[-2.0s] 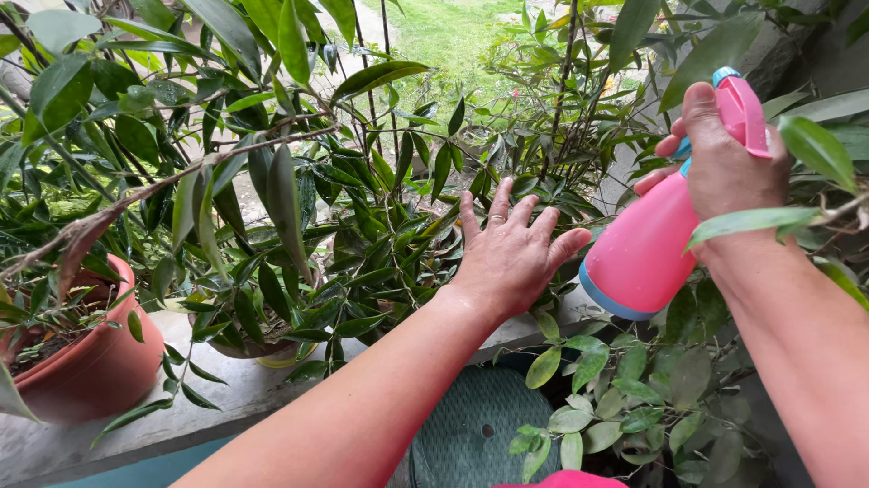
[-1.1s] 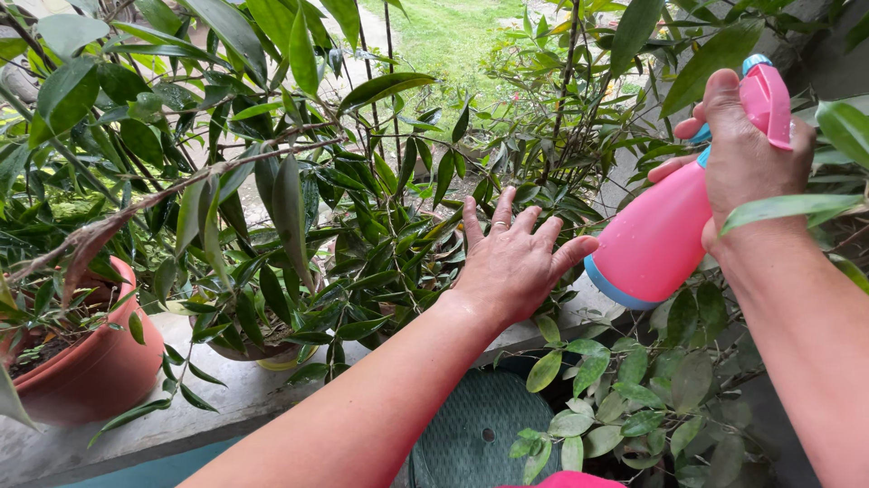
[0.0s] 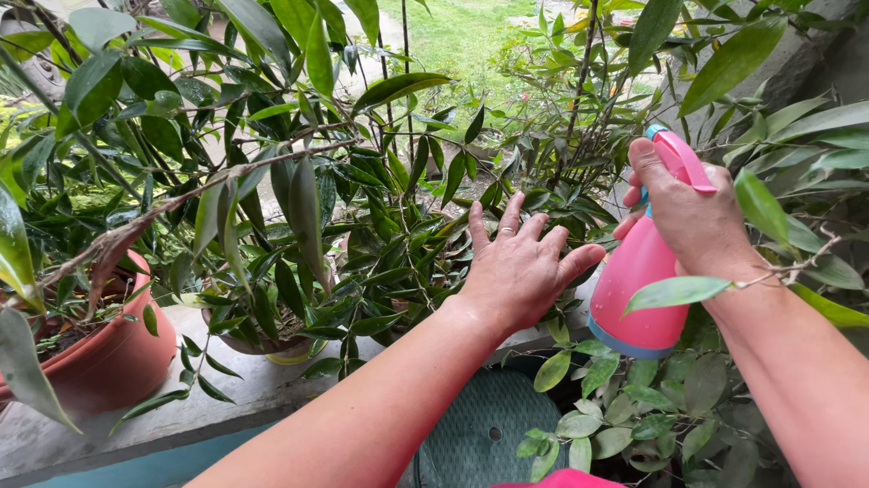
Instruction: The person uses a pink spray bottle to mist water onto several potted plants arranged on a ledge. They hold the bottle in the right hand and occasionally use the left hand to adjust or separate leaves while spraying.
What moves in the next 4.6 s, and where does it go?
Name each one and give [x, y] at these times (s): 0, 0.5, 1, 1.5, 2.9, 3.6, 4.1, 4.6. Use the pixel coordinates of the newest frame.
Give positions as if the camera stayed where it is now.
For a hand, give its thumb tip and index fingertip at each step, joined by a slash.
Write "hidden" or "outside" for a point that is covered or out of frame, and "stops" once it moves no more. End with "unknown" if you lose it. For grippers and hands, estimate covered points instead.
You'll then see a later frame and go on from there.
pink spray bottle: [646, 260] [639, 268] [639, 275] [656, 261] [682, 227] [680, 215] [682, 207] [676, 214]
left hand: [595, 259]/[561, 232] [595, 268]/[560, 241] [590, 272]/[556, 251] [595, 273]/[567, 257] [595, 279]/[564, 262] [591, 278]/[562, 254] [594, 274]/[561, 249] [593, 277]/[562, 261]
right hand: [637, 141]/[628, 169] [617, 158]/[616, 187] [618, 165]/[616, 197] [679, 144]/[668, 155] [721, 91]/[706, 112] [719, 76]/[700, 94] [740, 57]/[718, 89] [717, 71]/[694, 93]

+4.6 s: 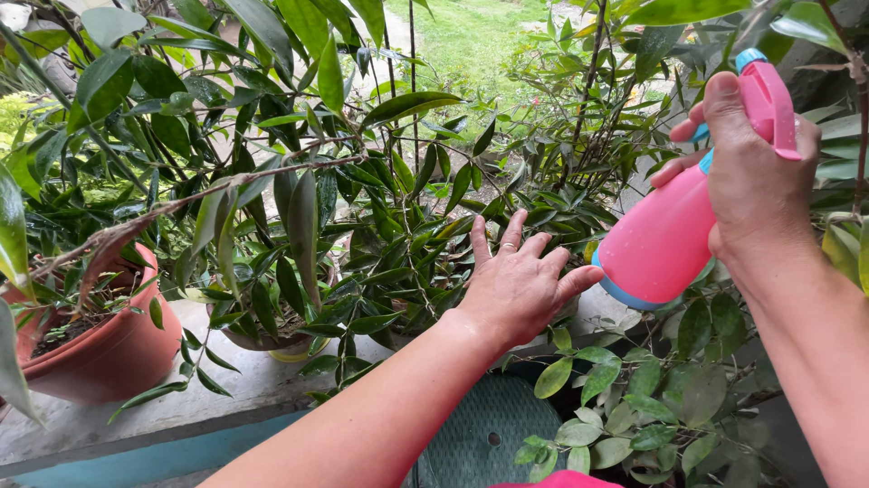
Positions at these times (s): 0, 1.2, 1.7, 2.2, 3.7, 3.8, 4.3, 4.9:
pink spray bottle: [679, 217] [656, 278] [656, 287] [671, 266] [681, 253] [672, 269] [656, 308] [644, 351]
left hand: [595, 279]/[565, 262] [590, 284]/[559, 243] [589, 287]/[558, 246] [592, 289]/[561, 246] [587, 288]/[557, 247] [587, 289]/[557, 246] [584, 291]/[554, 248] [584, 297]/[557, 253]
right hand: [721, 75]/[699, 97] [639, 165]/[635, 188] [644, 170]/[640, 186] [697, 150]/[690, 162] [720, 117]/[700, 141] [704, 134]/[686, 162] [661, 199]/[653, 199] [635, 236]/[632, 236]

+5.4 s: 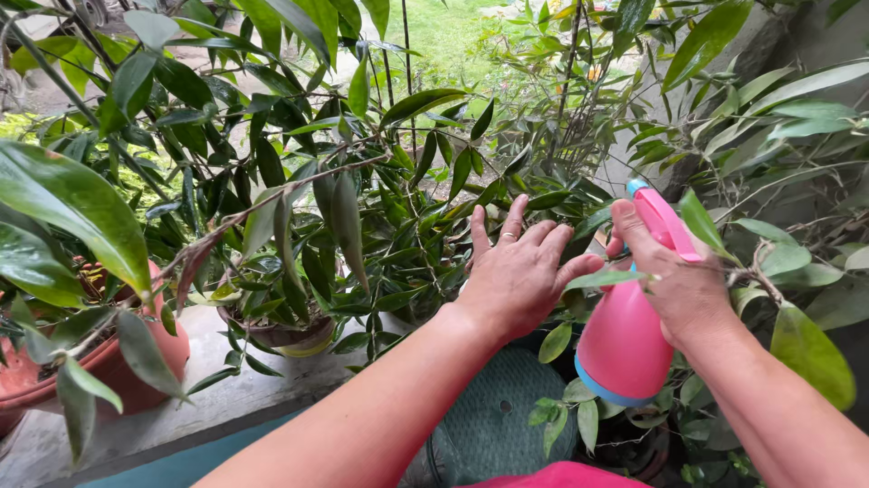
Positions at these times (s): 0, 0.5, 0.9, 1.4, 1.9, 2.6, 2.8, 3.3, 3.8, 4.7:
pink spray bottle: [630, 314] [598, 304] [573, 330] [468, 385] [443, 361] [465, 357] [428, 370] [325, 398] [256, 430] [117, 483]
left hand: [593, 268]/[564, 227] [572, 301]/[544, 238] [534, 349]/[496, 264] [491, 418]/[459, 307] [444, 357]/[411, 270] [491, 257]/[468, 231] [437, 263]/[419, 257] [308, 279]/[306, 284] [218, 313]/[221, 309] [32, 371]/[48, 364]
right hand: [623, 204]/[614, 231] [603, 184]/[591, 201] [592, 210]/[580, 217] [423, 288]/[446, 280] outside/[431, 334] [466, 449]/[501, 320] [479, 449]/[495, 334] [476, 466]/[469, 391] [427, 473]/[440, 355] outside/[328, 356]

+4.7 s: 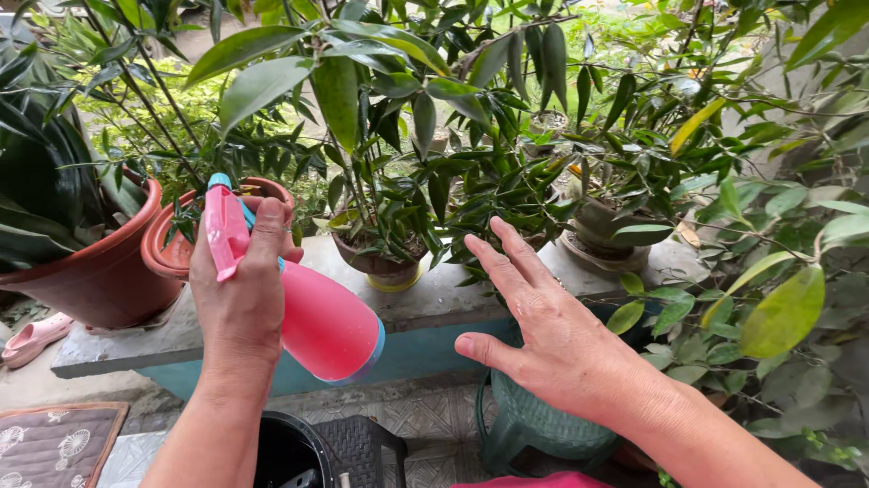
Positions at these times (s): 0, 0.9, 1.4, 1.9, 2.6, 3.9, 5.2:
pink spray bottle: [306, 301] [333, 240] [346, 234] [361, 247] [374, 280] [457, 282] [339, 347]
left hand: [273, 202]/[273, 206] [336, 139]/[335, 144] [358, 138]/[350, 135] [378, 149]/[365, 130] [402, 186]/[393, 188] [491, 191]/[482, 192] [362, 257]/[361, 256]
right hand: [456, 345]/[468, 233] [466, 335]/[479, 229] [457, 334]/[475, 226] [461, 338]/[477, 229] [467, 342]/[482, 232] [510, 346]/[544, 245] [477, 348]/[495, 248]

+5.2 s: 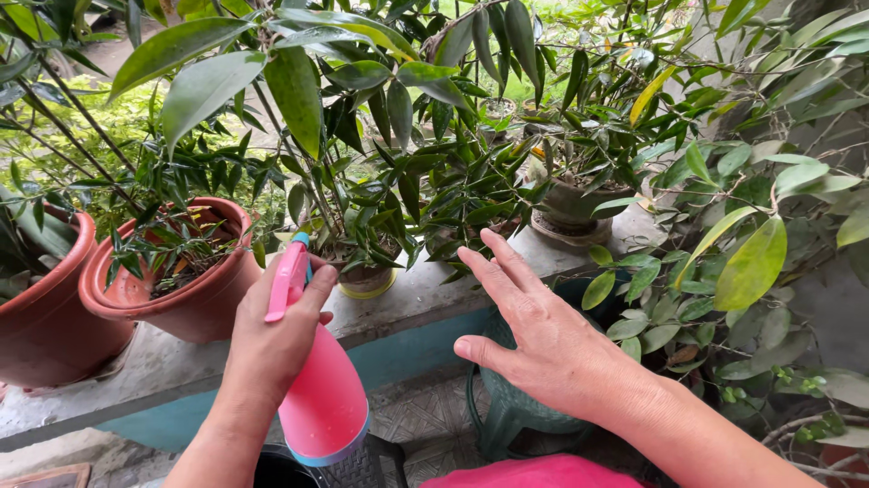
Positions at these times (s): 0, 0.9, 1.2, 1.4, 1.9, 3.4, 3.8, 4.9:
pink spray bottle: [315, 369] [313, 418] [325, 425] [338, 416] [400, 377] [821, 369] [819, 380] [868, 197]
left hand: [328, 271]/[326, 270] [344, 323]/[337, 314] [354, 332]/[343, 326] [355, 322]/[347, 323] [417, 283]/[408, 286] [791, 245]/[830, 192] [651, 213]/[642, 196] [623, 152]/[608, 142]
right hand: [458, 348]/[462, 244] [456, 372]/[456, 267] [477, 396]/[469, 284] [507, 407]/[498, 291] [561, 424]/[558, 308] [835, 287]/[820, 249] [806, 261]/[778, 276] outside

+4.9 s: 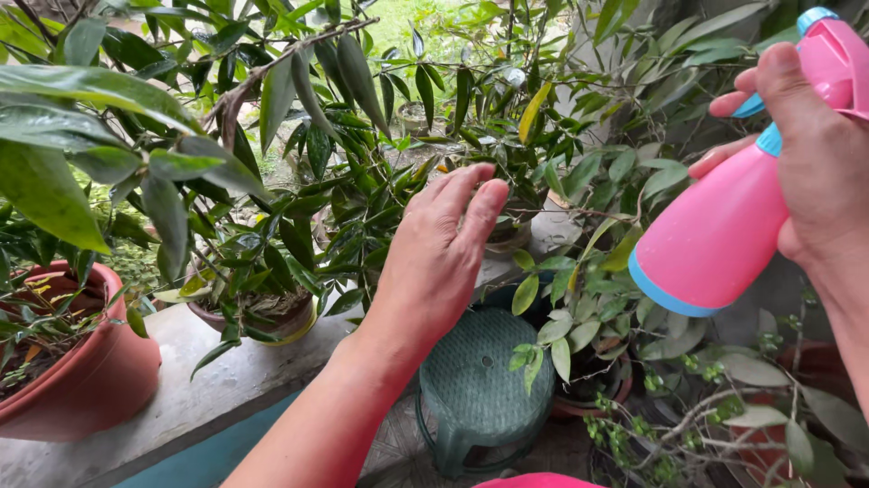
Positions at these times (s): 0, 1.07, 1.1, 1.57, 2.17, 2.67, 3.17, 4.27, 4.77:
pink spray bottle: [733, 203] [719, 103] [718, 103] [703, 83] [714, 89] [750, 98] [783, 113] [800, 192] [791, 205]
left hand: [499, 189]/[489, 171] [599, 84]/[571, 69] [598, 85]/[571, 71] [598, 87]/[565, 70] [597, 97]/[562, 78] [603, 106]/[575, 84] [635, 93]/[606, 76] outside [722, 25]/outside
right hand: [783, 50]/[747, 82] outside/[726, 7] outside/[726, 6] outside outside outside/[774, 12] [807, 87]/[810, 41] [849, 54]/[804, 81] [836, 63]/[790, 92]

